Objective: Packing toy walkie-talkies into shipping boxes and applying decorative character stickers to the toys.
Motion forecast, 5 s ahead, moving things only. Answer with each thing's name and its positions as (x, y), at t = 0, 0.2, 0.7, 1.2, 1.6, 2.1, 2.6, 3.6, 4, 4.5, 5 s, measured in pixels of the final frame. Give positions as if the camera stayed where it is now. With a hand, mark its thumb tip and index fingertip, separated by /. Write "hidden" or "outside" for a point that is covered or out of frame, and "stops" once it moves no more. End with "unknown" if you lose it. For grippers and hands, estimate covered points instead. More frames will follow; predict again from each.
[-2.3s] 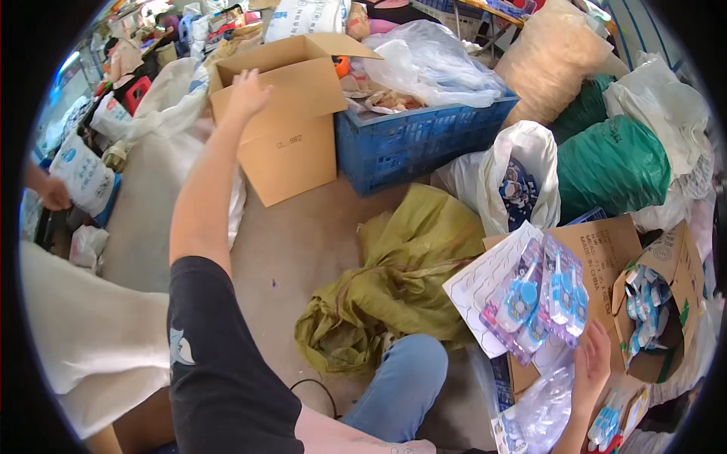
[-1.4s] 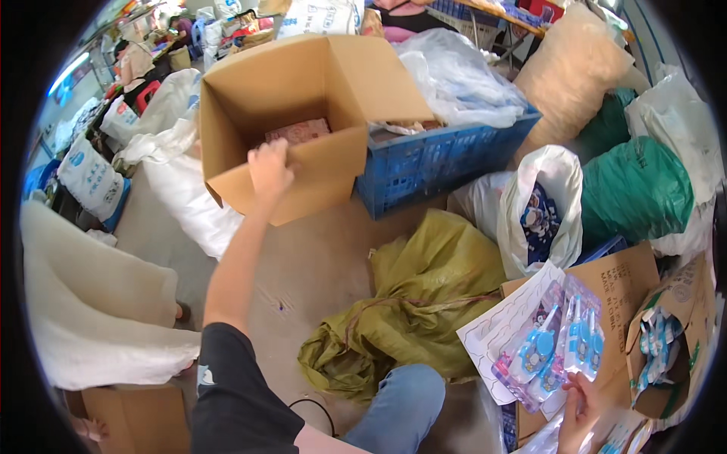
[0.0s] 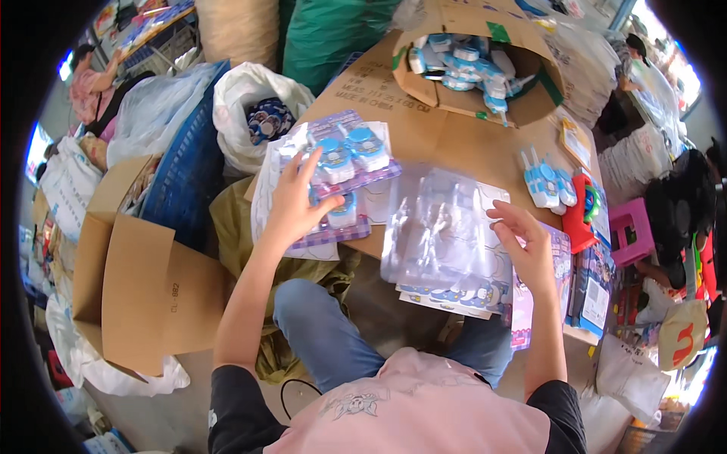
purple walkie-talkie blister pack: (350, 153) (355, 150) (343, 139) (358, 146) stops
clear plastic blister tray: (432, 227) (432, 227) (432, 227) (432, 227) (435, 228) (422, 173) (438, 206) (481, 205) (493, 216) (518, 234) (508, 255)
blue and white toy walkie-talkie: (538, 186) (538, 186) (538, 186) (538, 186) (538, 186) (538, 186) (543, 182) (451, 224) (468, 236) (483, 253) (474, 262)
blue and white toy walkie-talkie: (562, 186) (562, 186) (562, 186) (562, 186) (562, 186) (562, 186) (562, 186) (561, 183) (527, 221) (531, 250) (521, 274)
left hand: (340, 198)/(320, 152) (350, 194)/(345, 150) (319, 155)/(306, 128) (396, 223)/(368, 220) (400, 213)/(382, 214) (375, 198)/(376, 177) (403, 228)/(386, 178) (466, 216)/(429, 174) (486, 229)/(451, 191) (504, 245)/(481, 203) (497, 258)/(485, 212)
right hand: (500, 228)/(497, 204) (528, 244)/(528, 225) (564, 269)/(565, 254) (552, 273)/(551, 261) (508, 275)/(505, 261) (506, 317)/(532, 272) (529, 192)/(556, 166) (556, 186)/(566, 165) (530, 229)/(544, 204) (577, 251)/(606, 241) (617, 297)/(623, 303)

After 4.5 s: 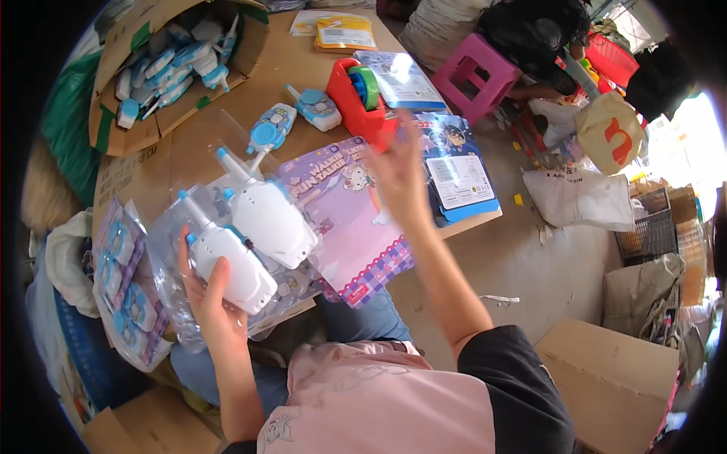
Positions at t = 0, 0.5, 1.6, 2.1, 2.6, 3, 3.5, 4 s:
clear plastic blister tray: (244, 221) (257, 246) (279, 310) (264, 301) (264, 301) (255, 300) (259, 320) hidden
blue and white toy walkie-talkie: (233, 268) (237, 280) (250, 328) (239, 323) (243, 324) (234, 316) (238, 318) hidden
blue and white toy walkie-talkie: (274, 224) (288, 254) (310, 325) (297, 314) (301, 322) (296, 313) (293, 299) hidden
blue Detective Conan backing card: (457, 167) (454, 158) (296, 102) (297, 79) (272, 125) (261, 145) (226, 213) (215, 216)
left hand: (223, 259)/(188, 230) (233, 273)/(206, 227) (253, 333)/(232, 264) (242, 327)/(217, 259) (243, 331)/(226, 262) (233, 325)/(220, 251) (204, 265)/(203, 238) (204, 265)/(186, 229)
right hand: (362, 157)/(401, 114) (490, 151)/(504, 150) (347, 124)/(346, 94) (352, 102)/(353, 76) (328, 139)/(324, 118) (326, 10)/outside (275, 81)/(277, 55) (271, 238)/(268, 186)

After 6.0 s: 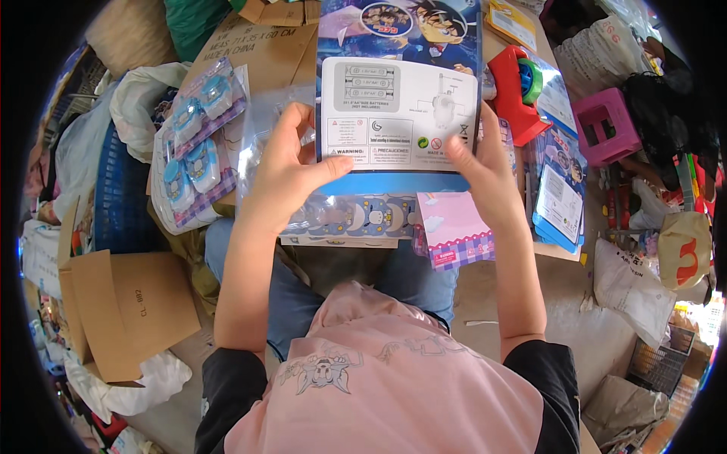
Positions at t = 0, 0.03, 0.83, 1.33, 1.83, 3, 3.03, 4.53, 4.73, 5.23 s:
blue Detective Conan backing card: (398, 89) (398, 91) (416, 130) (414, 126) (426, 119) (444, 106) (443, 106) (428, 117) (429, 114) (408, 101)
left hand: (347, 141)/(327, 124) (347, 140)/(329, 122) (367, 161)/(351, 114) (385, 172)/(365, 120) (400, 174)/(380, 118) (424, 193)/(411, 132) (425, 193)/(412, 132) (364, 120)/(364, 128) (370, 119)/(372, 121) (353, 115)/(354, 105)
right hand: (442, 137)/(466, 99) (443, 134)/(465, 99) (552, 131)/(540, 105) (542, 115)/(540, 116) (540, 142)/(540, 143) (439, 153)/(444, 121) (439, 152)/(449, 115) (555, 118)/(553, 119) (539, 116)/(539, 117) (541, 131)/(535, 135)

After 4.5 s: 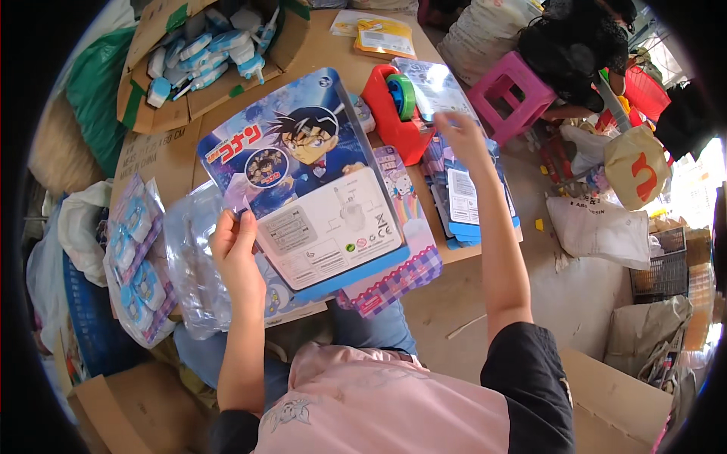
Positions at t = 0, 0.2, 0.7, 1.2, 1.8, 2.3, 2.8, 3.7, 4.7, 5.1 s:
blue and white toy walkie-talkie: (315, 120) (315, 120) (315, 120) (315, 120) (315, 120) (315, 120) (315, 120) (315, 120) (195, 261) (214, 247)
blue Detective Conan backing card: (304, 184) (305, 180) (282, 176) (311, 205) (301, 259) (302, 261) (312, 256) (157, 170) stops
clear plastic blister tray: hidden hidden hidden hidden (183, 238) (183, 238) (183, 238) (214, 262) (226, 218) (233, 215)
left hand: (246, 215)/(249, 222) (251, 213)/(254, 212) (235, 216)/(236, 203) (182, 226)/(160, 211) (263, 218)/(257, 216) (268, 219)/(266, 211) (279, 221)/(276, 215) (194, 288)/(180, 291) (166, 239)/(182, 214) (206, 236)/(196, 216)
right hand: (435, 121)/(435, 121) (420, 125)/(423, 124) (428, 138)/(426, 144) (373, 209)/(377, 115) (352, 163)/(339, 143) (296, 212)/(269, 155) (298, 212)/(305, 185) (131, 211)/(127, 200) (199, 244)/(184, 168) (234, 166)/(232, 142)

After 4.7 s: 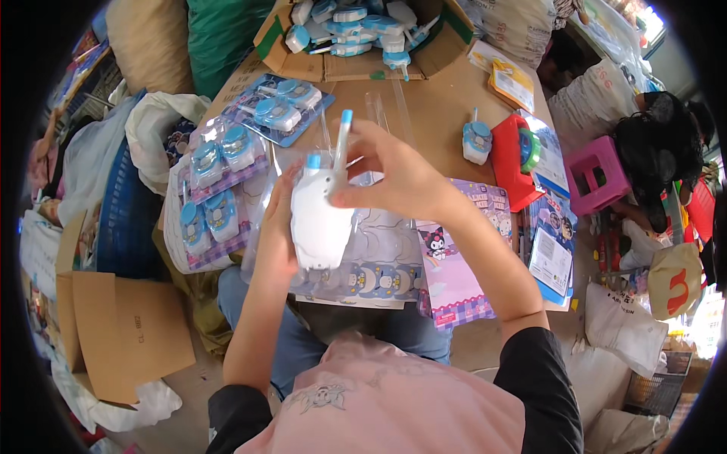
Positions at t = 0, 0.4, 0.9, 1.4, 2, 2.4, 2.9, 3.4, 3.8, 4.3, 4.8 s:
blue and white toy walkie-talkie: (320, 216) (334, 211) (337, 206) (376, 221) (407, 239) (396, 234) (382, 230) (371, 231) (356, 212) (349, 264) (367, 244)
blue and white toy walkie-talkie: (476, 142) (476, 142) (454, 126) (434, 213) (461, 236) (448, 229) (439, 223) (428, 222) (411, 196) (410, 273) (413, 244)
clear plastic blister tray: (346, 187) (353, 188) (349, 174) (400, 188) (430, 212) (418, 207) (403, 201) (390, 200) (371, 177) (384, 242) (392, 215)
pink cartoon backing card: (463, 255) (463, 255) (463, 255) (463, 255) (463, 255) (463, 255) (463, 255) (463, 255) (480, 257) (617, 159) (459, 246)
left hand: (282, 179)/(303, 162) (331, 196)/(314, 171) (340, 199)/(304, 171) (390, 213)/(369, 165) (421, 235)/(405, 186) (408, 231)/(390, 182) (391, 224)/(373, 176) (379, 224)/(361, 173) (360, 204)/(339, 157) (347, 265)/(347, 200) (365, 242)/(350, 189)
right hand: (338, 202)/(343, 123) (387, 146)/(392, 123) (471, 137)/(476, 116) (455, 203)/(457, 172) (540, 249)/(565, 232) (534, 244)/(549, 230) (523, 243)/(555, 223) (541, 258)/(573, 245) (432, 278)/(466, 230) (641, 227)/(651, 211) (490, 233)/(486, 205)

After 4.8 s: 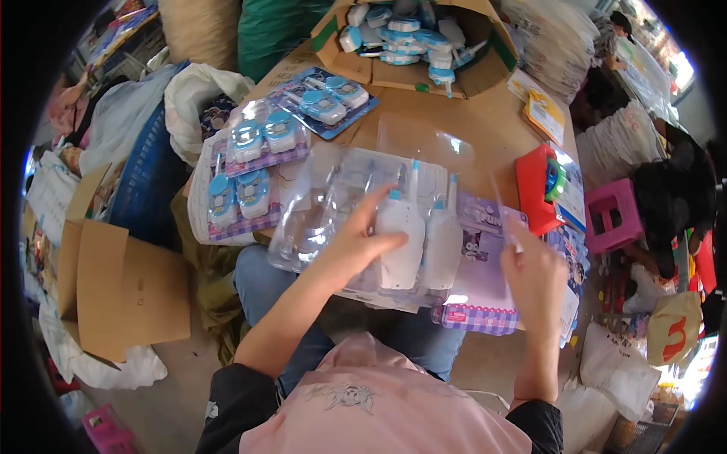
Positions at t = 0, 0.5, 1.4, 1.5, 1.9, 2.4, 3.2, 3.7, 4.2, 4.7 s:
blue and white toy walkie-talkie: (399, 243) (315, 228) (331, 227) stops
blue and white toy walkie-talkie: (442, 250) (371, 235) hidden hidden hidden (344, 219) stops
blue Detective Conan backing card: (324, 103) (320, 102) (410, 97) (407, 159) (439, 212) (452, 264) (446, 279) (430, 254) (434, 262) (434, 267)
clear plastic blister tray: (423, 221) (356, 211) (321, 200) stops
left hand: (399, 239)/(391, 188) (311, 216)/(290, 175) (332, 202)/(303, 145) (355, 202)/(338, 150) (407, 242)/(400, 189) (397, 269)/(412, 209) (385, 262)/(394, 227) (371, 263)/(381, 220) (382, 277)/(395, 235) (382, 278)/(394, 236)
right hand: (514, 251)/(514, 224) (357, 120)/(363, 104) (463, 110)/(441, 96) (476, 167)/(458, 148) (475, 239)/(502, 189) (471, 308)/(514, 252) (484, 331)/(534, 274) (490, 308)/(514, 271) (495, 303)/(519, 254) (501, 296)/(516, 260)

